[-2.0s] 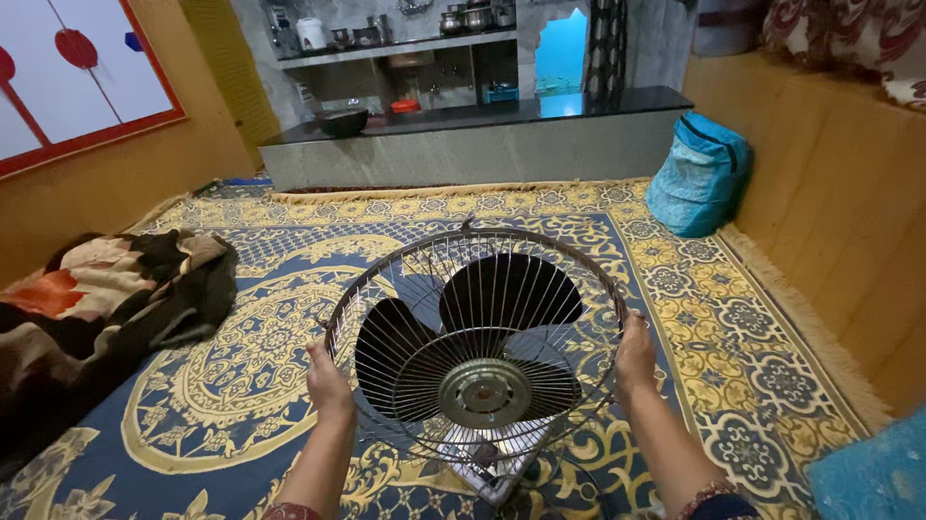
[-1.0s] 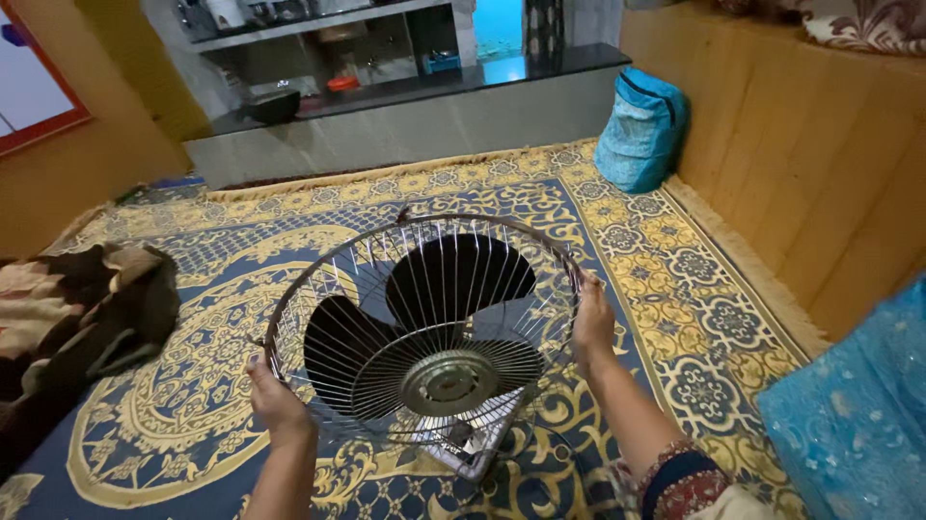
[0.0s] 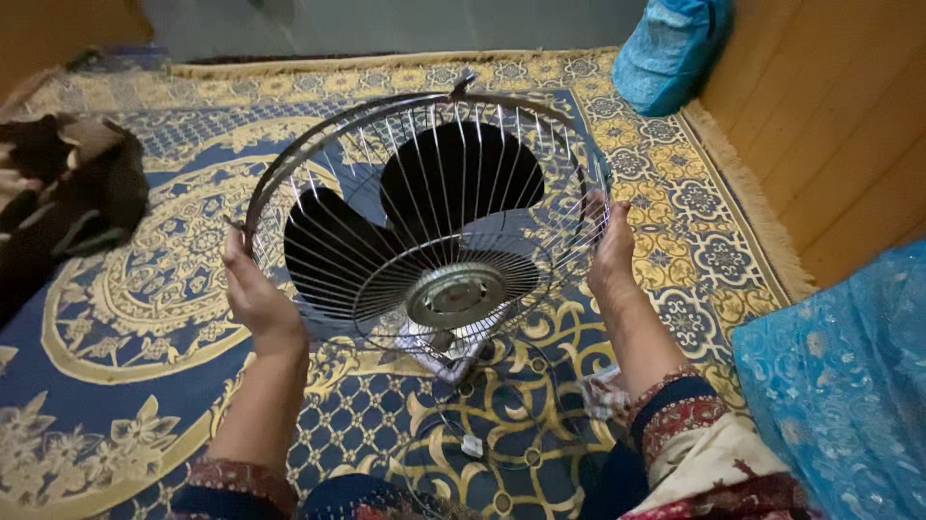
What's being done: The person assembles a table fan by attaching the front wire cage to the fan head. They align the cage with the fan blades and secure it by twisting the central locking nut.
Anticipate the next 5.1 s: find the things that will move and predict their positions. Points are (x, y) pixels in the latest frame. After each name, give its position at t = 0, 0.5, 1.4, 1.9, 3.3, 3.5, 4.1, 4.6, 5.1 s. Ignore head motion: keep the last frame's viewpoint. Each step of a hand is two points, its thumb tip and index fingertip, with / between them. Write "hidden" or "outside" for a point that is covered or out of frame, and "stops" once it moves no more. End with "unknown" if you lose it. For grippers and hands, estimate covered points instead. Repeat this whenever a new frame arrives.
front wire fan cage: (434, 238) (430, 235) (445, 236) (448, 241) (411, 254) stops
left hand: (224, 253)/(233, 224) (224, 246)/(237, 219) (244, 232)/(248, 216) (245, 225)/(261, 223) (231, 239)/(261, 248) (229, 242)/(259, 248) (226, 234)/(256, 240) (235, 232)/(253, 240) (235, 231)/(243, 229)
right hand: (625, 203)/(593, 194) (617, 204)/(596, 202) (609, 205)/(586, 202) (620, 216)/(594, 213) (457, 229)/(443, 148) (452, 241)/(437, 164) (434, 258)/(438, 213) (424, 245)/(433, 214) (423, 241)/(432, 213)

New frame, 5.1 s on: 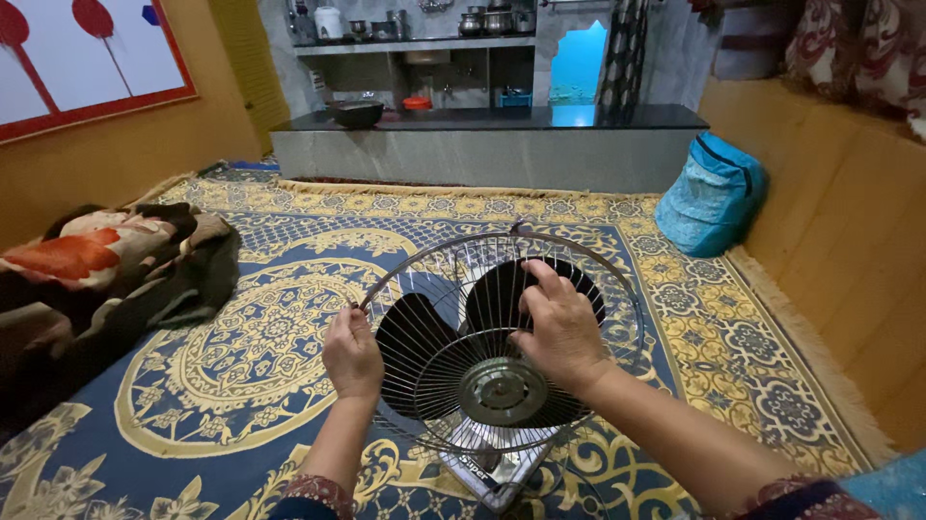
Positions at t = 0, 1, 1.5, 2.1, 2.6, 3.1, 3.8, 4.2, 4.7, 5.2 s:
front wire fan cage: (499, 344) (503, 346) (503, 345) (505, 348) (503, 354) (510, 356) (508, 356) (507, 361) (509, 337) (508, 339)
left hand: (356, 309)/(357, 309) (515, 276)/(475, 221) (507, 245)/(480, 235) (507, 228)/(486, 244) (501, 230)/(488, 250) (502, 229)/(489, 253) (504, 230)/(492, 249) (519, 283)/(491, 230) (475, 285)/(437, 217) (351, 300)/(337, 276)
right hand: (515, 337)/(529, 313) (512, 341)/(518, 306) (508, 345)/(514, 304) (509, 350)/(518, 308) (517, 297)/(524, 228) (514, 286)/(520, 226) (514, 261)/(521, 237) (522, 303)/(530, 232) (528, 314)/(545, 213) (654, 300)/(666, 281)

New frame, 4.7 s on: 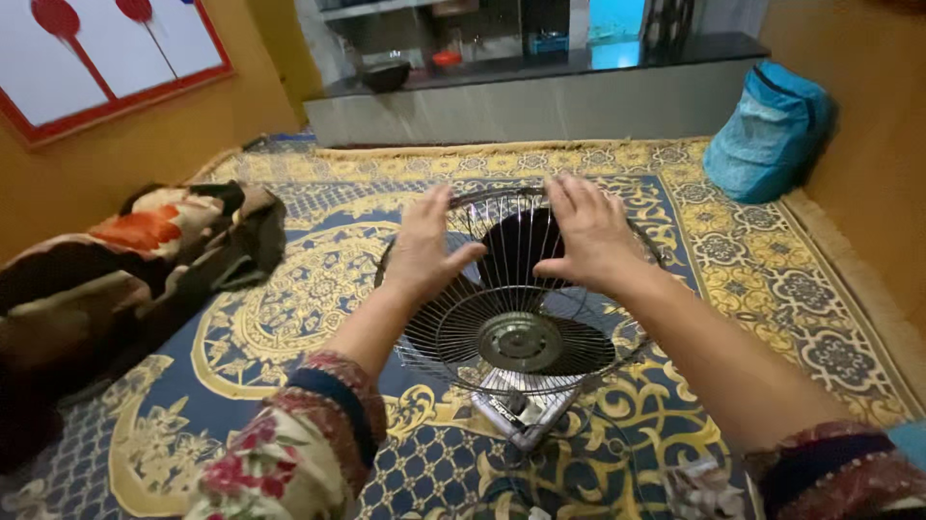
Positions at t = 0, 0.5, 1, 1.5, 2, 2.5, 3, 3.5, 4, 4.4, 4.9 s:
left hand: (485, 250)/(449, 189) (380, 270)/(368, 249) (393, 285)/(381, 259) (386, 284)/(380, 260) (384, 288)/(379, 264) (391, 284)/(391, 264) (394, 279)/(396, 251) (399, 289)/(397, 260) (386, 289)/(372, 262) (497, 233)/(489, 198) (526, 207)/(516, 196)
right hand: (536, 275)/(548, 179) (665, 259)/(679, 240) (598, 275)/(597, 266) (475, 348)/(485, 320) (450, 336)/(439, 324) (425, 332)/(399, 295) (427, 334)/(408, 306) (426, 339)/(411, 312) (476, 409)/(467, 374) (642, 355)/(639, 335) (677, 294)/(680, 269)

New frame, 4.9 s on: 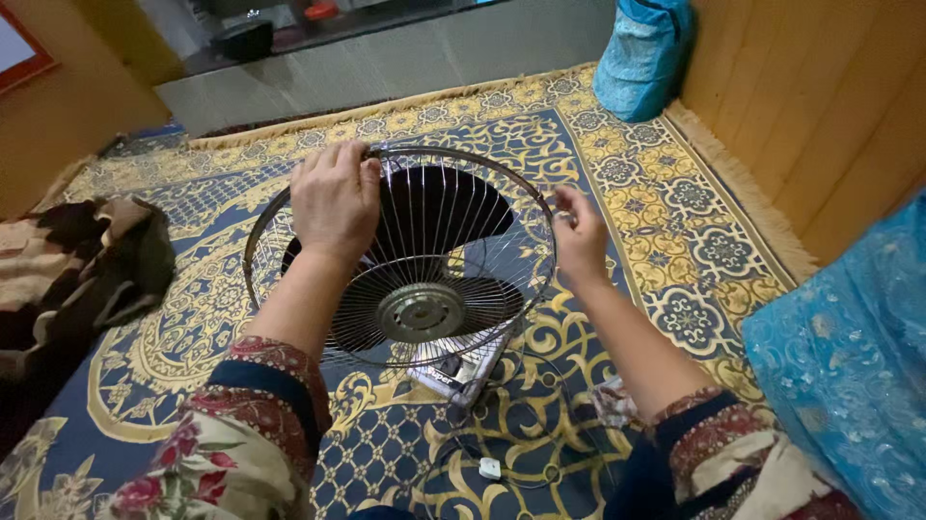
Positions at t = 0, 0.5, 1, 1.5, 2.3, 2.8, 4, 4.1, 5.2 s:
left hand: (374, 157)/(363, 146) (376, 155)/(365, 146) (372, 152)/(366, 151) (401, 146)/(390, 150) (350, 152)/(346, 151) (353, 155)/(349, 151) (346, 159)/(344, 156) stops
right hand: (559, 217)/(558, 191) (563, 202)/(534, 181) (544, 204)/(535, 188) (544, 216)/(544, 204) (554, 241)/(554, 231) (536, 205)/(522, 188) (525, 209)/(525, 204) (525, 206)/(523, 202) (544, 234)/(527, 192)

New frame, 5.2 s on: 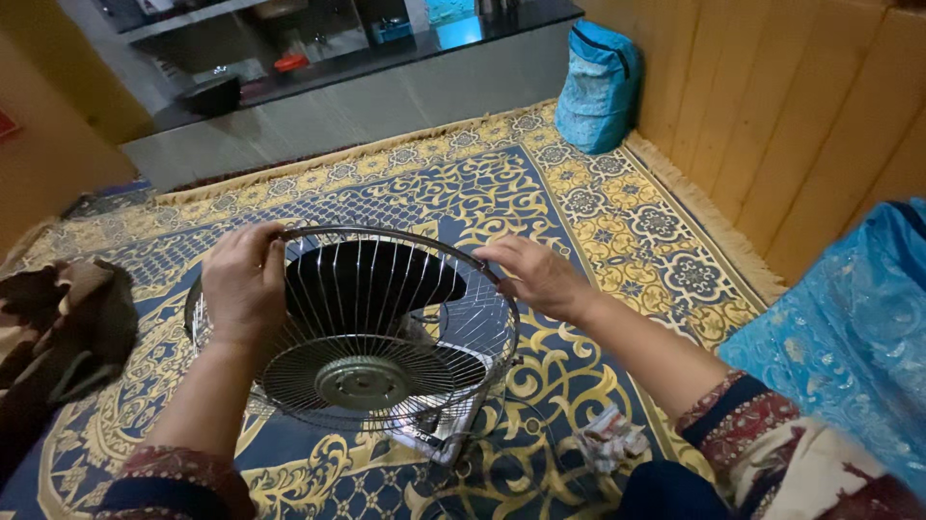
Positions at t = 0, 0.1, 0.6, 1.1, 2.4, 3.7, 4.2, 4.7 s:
front wire fan cage: (354, 334) (354, 333) (358, 333) (358, 333) (359, 326) (372, 316) (357, 326) (359, 325)
left hand: (279, 239)/(276, 228) (279, 240)/(277, 230) (279, 241)/(278, 233) (278, 240)/(277, 234) (276, 248)/(277, 243) (289, 250)/(291, 244) (279, 268)/(256, 231) (279, 499)/(279, 478)
right hand: (500, 293)/(477, 253) (500, 292)/(477, 254) (497, 282)/(484, 257) (497, 282)/(485, 260) (528, 392)/(526, 374) (515, 396)/(519, 375) (510, 417)/(508, 392) (543, 382)/(542, 359)

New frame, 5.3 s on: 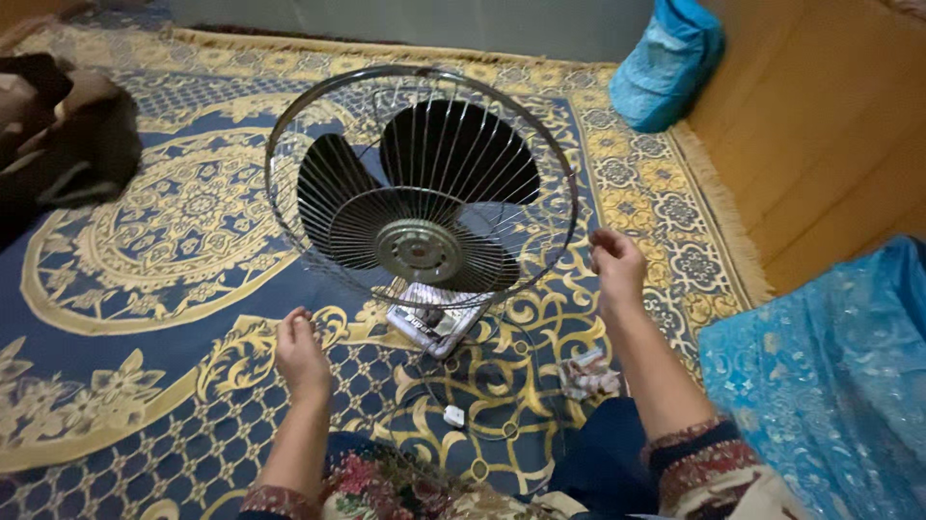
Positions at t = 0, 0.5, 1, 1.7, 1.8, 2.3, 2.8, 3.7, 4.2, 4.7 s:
left hand: (298, 319)/(305, 310) (285, 314)/(292, 304) (286, 303)/(293, 292) (286, 304)/(293, 294) (288, 304)/(296, 295) (278, 306)/(286, 296) (263, 307)/(271, 296) (309, 81)/(313, 87) (336, 76)/(340, 112) (281, 94)/(297, 99)
right hand: (594, 246)/(594, 230) (580, 169)/(568, 158) (557, 174)/(561, 177) (567, 156)/(566, 178) (552, 156)/(556, 176) (545, 169)/(548, 184) (554, 157)/(560, 174) (426, 89)/(430, 81) (436, 79)/(434, 72) (515, 103)/(515, 81)

